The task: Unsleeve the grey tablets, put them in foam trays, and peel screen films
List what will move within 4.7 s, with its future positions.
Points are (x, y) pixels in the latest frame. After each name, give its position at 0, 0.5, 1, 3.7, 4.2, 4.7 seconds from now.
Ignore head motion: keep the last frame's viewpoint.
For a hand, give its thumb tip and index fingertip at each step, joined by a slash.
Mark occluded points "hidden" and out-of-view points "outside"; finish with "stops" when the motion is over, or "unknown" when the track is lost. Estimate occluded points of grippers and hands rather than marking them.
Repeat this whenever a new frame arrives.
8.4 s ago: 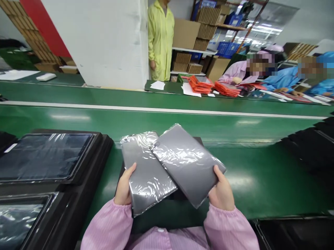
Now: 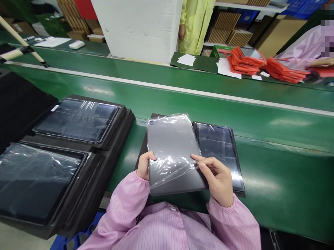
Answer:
grey tablet in clear film: (219, 151) (219, 151) (219, 151) outside (331, 208) (331, 208)
grey tablet in clear film: (174, 154) (176, 142) (162, 153) (300, 161) (307, 153) (307, 153)
black foam tray: (194, 142) (194, 142) (194, 142) (313, 188) (315, 176) (315, 176)
black foam tray: hidden hidden hidden (173, 151) (189, 165) (194, 167)
grey tablet with white label: hidden hidden hidden (160, 136) (169, 157) (171, 162)
grey tablet with white label: hidden hidden hidden (191, 160) (213, 170) (218, 171)
clear screen film: hidden hidden hidden (160, 136) (167, 157) (170, 162)
clear screen film: hidden hidden hidden (191, 160) (213, 170) (218, 171)
left hand: (155, 158)/(163, 153) (160, 157)/(161, 153) (148, 159)/(150, 155) unknown
right hand: (199, 163)/(198, 168) (189, 172)/(203, 153) (160, 180)/(148, 168) outside (236, 182)/(240, 170) (223, 169)/(237, 163)

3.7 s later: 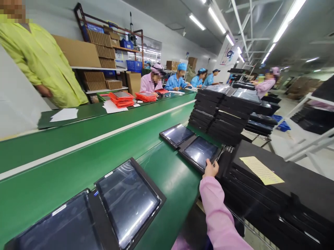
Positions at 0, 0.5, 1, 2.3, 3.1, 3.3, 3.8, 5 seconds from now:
black foam tray: (99, 219) (125, 213) (127, 213) (116, 207) stops
grey tablet with white label: (57, 231) (92, 241) (94, 247) outside stops
grey tablet with white label: (128, 201) (148, 189) (147, 190) (141, 188) stops
clear screen film: (57, 231) (93, 240) (96, 245) outside outside outside outside outside
clear screen film: (128, 201) (148, 189) (147, 190) (141, 188) stops
right hand: (209, 156)/(214, 156) (157, 187)/(156, 172) (144, 188)/(151, 170) (116, 229)/(108, 233) (106, 228)/(106, 232) (115, 219)/(119, 223) (115, 217)/(119, 222) (113, 216)/(107, 226)

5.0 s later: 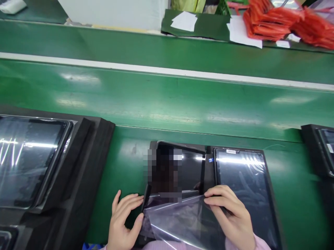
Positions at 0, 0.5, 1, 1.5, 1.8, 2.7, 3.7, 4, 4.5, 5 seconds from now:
clear screen film: (180, 224) (180, 224) (187, 236) outside outside (173, 207) stops
clear screen film: (245, 194) (245, 194) (245, 194) (245, 194) (245, 194) (245, 194) (245, 194) (228, 201) (208, 193) (200, 193)
left hand: (140, 210)/(144, 203) (138, 211)/(142, 203) (137, 212)/(140, 205) (137, 212)/(141, 205) (141, 215)/(138, 213) (160, 237)/(145, 208) outside (215, 240)/(210, 237) (192, 242)/outside (195, 242)/outside
right hand: (211, 199)/(206, 205) (215, 200)/(209, 209) (219, 211)/(213, 222) outside outside (275, 211)/(276, 199) (262, 197)/(262, 208) (264, 201)/(262, 209) (264, 208)/(257, 208) (263, 208)/(256, 207)

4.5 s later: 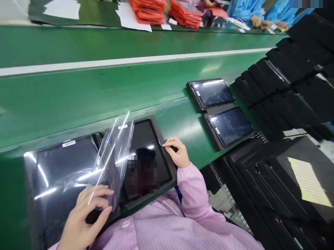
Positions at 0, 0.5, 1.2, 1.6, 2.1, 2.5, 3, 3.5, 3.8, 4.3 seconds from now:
clear screen film: (112, 158) (111, 163) (109, 163) (120, 154) (137, 150) (147, 156) (178, 172) (169, 171) (167, 173) (164, 174)
left hand: (107, 203)/(107, 210) (115, 201)/(115, 207) (113, 203)/(111, 211) (113, 198)/(115, 205) (126, 196)/(127, 199) (126, 195)/(130, 190) (126, 189)/(100, 169) (116, 191)/(102, 167) (107, 182)/(103, 165) (104, 166)/(110, 154)
right hand: (166, 146)/(162, 148) (166, 146)/(161, 148) (166, 145)/(160, 148) (165, 145)/(159, 147) (164, 144)/(158, 144) (154, 146)/(150, 144) (165, 152)/(168, 155) (165, 151)/(168, 155) (163, 150)/(166, 156) (162, 151)/(164, 156)

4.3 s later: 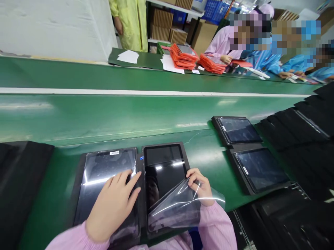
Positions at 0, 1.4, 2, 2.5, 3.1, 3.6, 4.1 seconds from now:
grey tablet with white label: (108, 194) (108, 194) (108, 194) (118, 197) (115, 199) (114, 200) (97, 208)
grey tablet with white label: (169, 186) (169, 186) (169, 186) (170, 188) (170, 183) (172, 191) (129, 196)
clear screen film: (108, 194) (108, 194) (108, 194) (118, 197) (115, 199) (114, 200) (97, 208)
clear screen film: (183, 207) (183, 206) (170, 186) (170, 187) (170, 183) (173, 191) (130, 194)
left hand: (137, 183)/(142, 172) (155, 161)/(160, 149) (106, 198)/(85, 180) (93, 201)/(83, 184) (97, 197)/(101, 184) (93, 195)/(102, 180) (90, 194)/(104, 180)
right hand: (188, 181)/(190, 187) (187, 183)/(188, 187) (179, 173)/(199, 157) (154, 188)/(154, 169) (184, 176)/(190, 166) (188, 188)/(190, 165) (147, 193)/(159, 163)

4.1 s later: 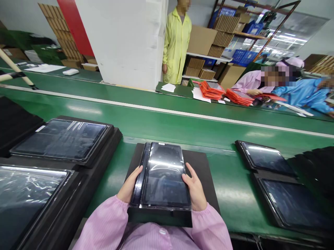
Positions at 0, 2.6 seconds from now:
grey tablet with white label: (145, 177) (180, 155)
grey tablet with white label: (166, 176) (183, 157)
right hand: (182, 172)/(186, 162) (187, 148)/(184, 158)

